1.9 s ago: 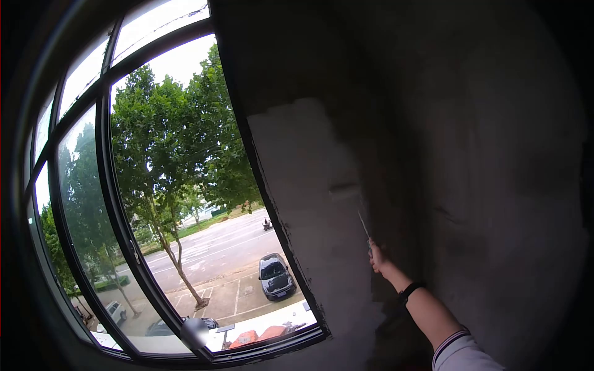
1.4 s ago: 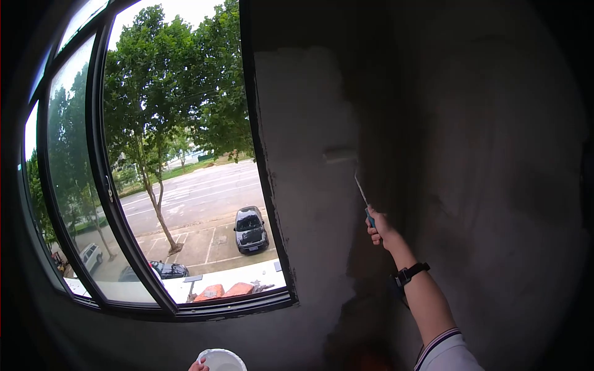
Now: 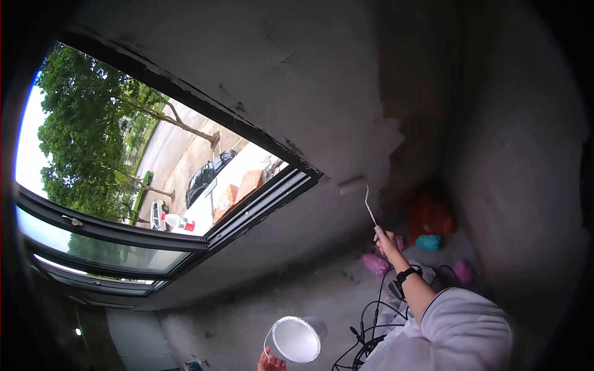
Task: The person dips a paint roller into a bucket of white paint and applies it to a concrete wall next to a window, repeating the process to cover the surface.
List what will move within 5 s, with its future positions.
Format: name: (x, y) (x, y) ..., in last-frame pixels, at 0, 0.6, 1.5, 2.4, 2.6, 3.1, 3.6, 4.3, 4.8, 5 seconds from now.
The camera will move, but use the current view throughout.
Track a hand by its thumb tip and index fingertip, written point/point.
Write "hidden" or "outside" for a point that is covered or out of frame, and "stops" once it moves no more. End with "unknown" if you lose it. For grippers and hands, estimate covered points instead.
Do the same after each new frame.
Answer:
small paint roller with blue handle: (367, 202) (361, 190) (350, 138) (344, 161) (350, 172) (344, 166) (388, 174) (425, 155) (409, 160) (408, 155)
small white paint bucket: (297, 339) (293, 348) (288, 357) (285, 360) (285, 363) (291, 354) (299, 343) (304, 315) (291, 322) (292, 325)
left hand: (262, 358)/(268, 350) (264, 368)/(269, 360) (264, 370)/(267, 365) (264, 370)/(269, 368) outside outside/(269, 366) (265, 358)/(271, 356) (267, 335)/(273, 326) (258, 342)/(264, 334) (259, 342)/(264, 335)
right hand: (379, 225)/(377, 239) (380, 218)/(381, 228) (375, 183)/(374, 188) (365, 199)/(372, 200) (370, 205)/(377, 206) (373, 203)/(380, 209) (410, 202)/(415, 212) (444, 191)/(447, 202) (428, 196)/(428, 202) (432, 192)/(433, 204)

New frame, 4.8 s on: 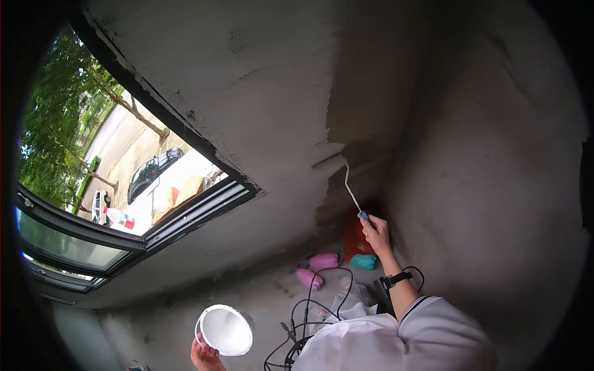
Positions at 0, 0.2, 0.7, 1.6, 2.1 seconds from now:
small paint roller with blue handle: (347, 185) (346, 181) (336, 159) (336, 198) (333, 195)
small white paint bucket: (226, 330) (227, 334) (221, 342) (220, 351) (220, 353)
left hand: (196, 348)/(201, 341) (197, 348)/(202, 341) (190, 356)/(195, 345) (193, 363)/(198, 355) (196, 366)/(200, 358)
right hand: (362, 219)/(362, 225) (365, 217)/(365, 228) (350, 220)/(339, 217) (353, 225)/(353, 231) (353, 239)/(355, 246)

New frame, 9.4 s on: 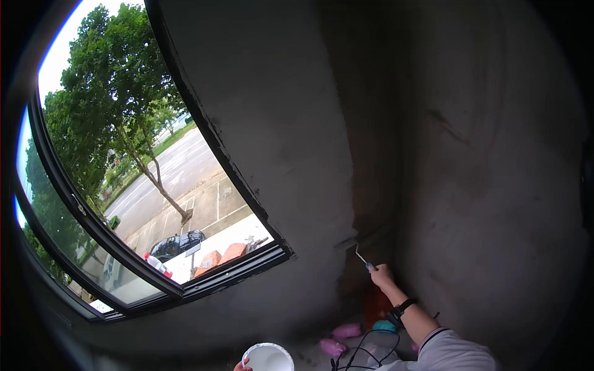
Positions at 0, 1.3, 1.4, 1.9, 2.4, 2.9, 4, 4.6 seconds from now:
small paint roller with blue handle: (357, 253) (361, 263) (361, 267) (356, 255) (351, 234) (359, 259) (336, 230) (349, 263)
small white paint bucket: (268, 359) (272, 360) (275, 359) (278, 366) (259, 365) (258, 369) (257, 368) (266, 361)
left hand: (239, 366)/(247, 362) (245, 367)/(252, 364) (249, 368)/(255, 365) outside/(257, 369) (233, 370)/(238, 365) outside/(237, 368) outside/(235, 368) outside/(242, 365)
right hand: (370, 269)/(373, 274) (369, 274)/(373, 278) (367, 277)/(371, 282) (371, 271)/(373, 277) (369, 260)/(370, 263) (369, 272)/(373, 275) (356, 260)/(359, 263) (364, 279)/(365, 284)

